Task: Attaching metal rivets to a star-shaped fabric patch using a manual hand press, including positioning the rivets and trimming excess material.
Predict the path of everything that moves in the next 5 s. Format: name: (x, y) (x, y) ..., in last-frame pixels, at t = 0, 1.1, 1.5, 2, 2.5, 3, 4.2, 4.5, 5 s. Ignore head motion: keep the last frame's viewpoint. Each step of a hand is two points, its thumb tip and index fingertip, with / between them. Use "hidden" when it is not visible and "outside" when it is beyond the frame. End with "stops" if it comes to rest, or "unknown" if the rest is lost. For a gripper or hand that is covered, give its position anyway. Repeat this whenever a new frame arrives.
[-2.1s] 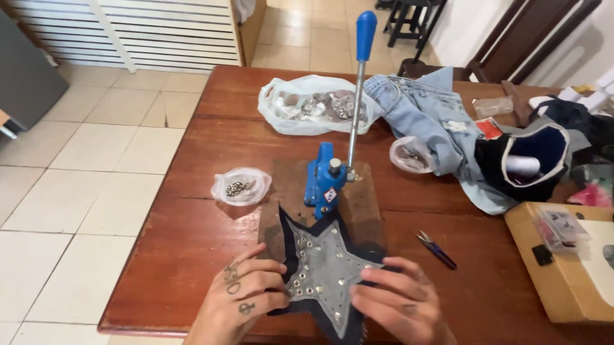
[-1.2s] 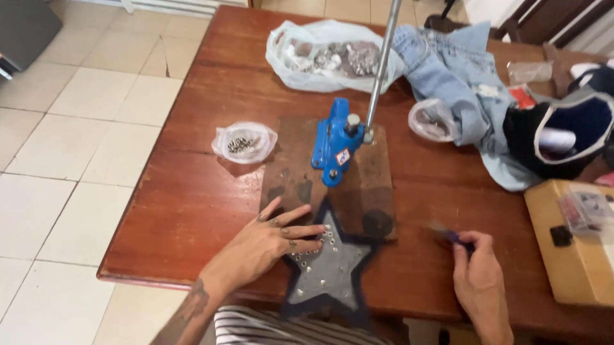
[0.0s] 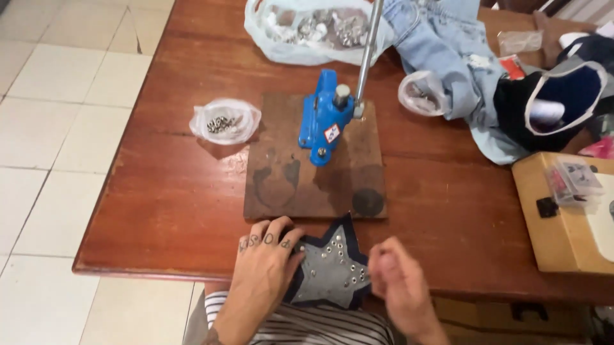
gray and navy star-shaped fabric patch: (328, 268) (321, 258) (322, 257) (333, 247) (319, 238) (314, 237) (323, 235) (313, 237) (309, 232)
purple-handled thread snips: hidden (320, 257) (318, 256) (326, 255) (335, 253) (308, 242) (313, 243) (331, 241) (307, 243)
left hand: (301, 252)/(302, 231) (299, 251)/(297, 244) (301, 250)/(304, 246) (310, 265)/(314, 265) (291, 241)/(285, 223) (286, 247)/(285, 237) (294, 243)/(290, 238) (287, 248)/(270, 225) (282, 241)/(271, 231)
right hand: (385, 252)/(376, 268) (320, 266)/(334, 260) (316, 264)/(334, 264) (319, 258)/(332, 279) (336, 255)/(350, 275) (309, 248)/(327, 257) (311, 250)/(329, 252) (329, 242)/(350, 266) (304, 249)/(324, 253)

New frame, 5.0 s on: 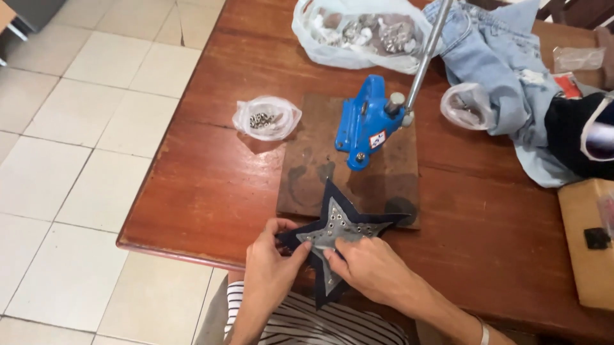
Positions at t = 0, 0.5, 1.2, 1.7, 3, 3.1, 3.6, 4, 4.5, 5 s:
gray and navy star-shaped fabric patch: (334, 240) (340, 238) (331, 238) (333, 239) (343, 252) stops
purple-handled thread snips: (330, 250) (341, 248) (357, 244) (327, 247) hidden hidden (345, 244) (345, 244) hidden hidden
left hand: (307, 246)/(297, 235) (312, 247)/(302, 243) (301, 232)/(286, 217) (309, 241)/(289, 223) (322, 247)/(315, 252) (323, 243)/(316, 248) (326, 235)/(314, 247) (326, 233)/(318, 240) (327, 238)/(322, 238) (329, 247)/(330, 246)
right hand: (327, 256)/(346, 262) (319, 254)/(338, 258) (352, 250)/(366, 263) (327, 254)/(345, 255) (350, 256)/(374, 280) (348, 250)/(369, 275) (345, 247)/(359, 265) (343, 247)/(358, 263) (334, 250)/(348, 258) (332, 260)/(345, 270)

